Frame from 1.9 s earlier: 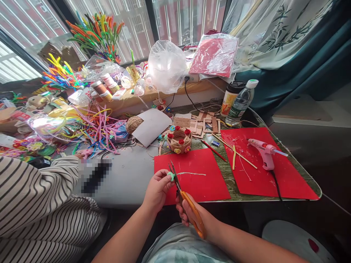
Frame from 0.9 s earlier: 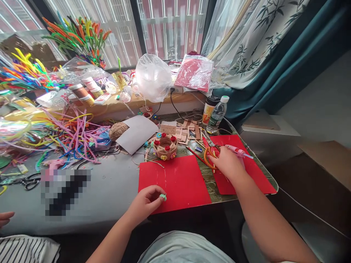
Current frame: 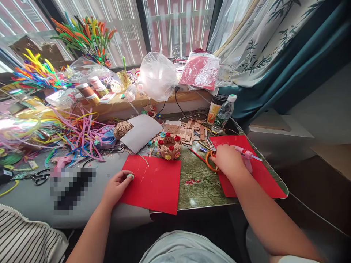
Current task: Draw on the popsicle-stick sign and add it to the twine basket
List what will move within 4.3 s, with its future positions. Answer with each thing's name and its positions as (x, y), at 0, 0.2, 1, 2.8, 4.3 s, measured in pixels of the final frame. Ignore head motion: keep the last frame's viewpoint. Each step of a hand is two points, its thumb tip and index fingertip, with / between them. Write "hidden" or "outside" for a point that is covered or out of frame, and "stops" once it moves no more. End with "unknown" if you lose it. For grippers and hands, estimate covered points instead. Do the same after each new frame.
small green flower: (131, 176) (128, 172) (125, 173) (181, 165) (182, 171)
pink hot glue gun: (245, 156) (245, 156) (245, 156) (244, 154) (206, 175)
red paper sheet: (151, 183) (150, 182) (142, 175) (137, 175) (137, 175)
left hand: (133, 176)/(133, 174) (130, 172)/(130, 170) (126, 173)/(126, 171) (176, 168)/(180, 167) (176, 173)/(181, 173)
right hand: (211, 157)/(219, 153) (189, 150)/(184, 144) (172, 158)/(171, 153) (240, 164)/(251, 158) (202, 181)/(202, 186)

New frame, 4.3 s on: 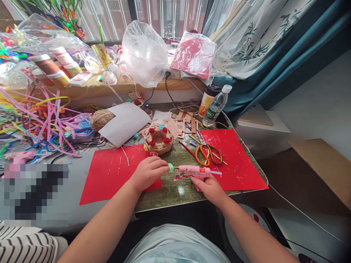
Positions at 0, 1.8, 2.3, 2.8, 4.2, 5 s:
small green flower: (171, 167) (170, 167) (170, 167) (166, 157) (167, 153) (166, 153)
pink hot glue gun: (196, 172) hidden (195, 171) (234, 147) stops
left hand: (164, 170)/(170, 170) (164, 171)/(170, 171) (163, 169)/(170, 170) (161, 160)/(163, 159) (160, 156)/(158, 146) (165, 153)/(164, 143)

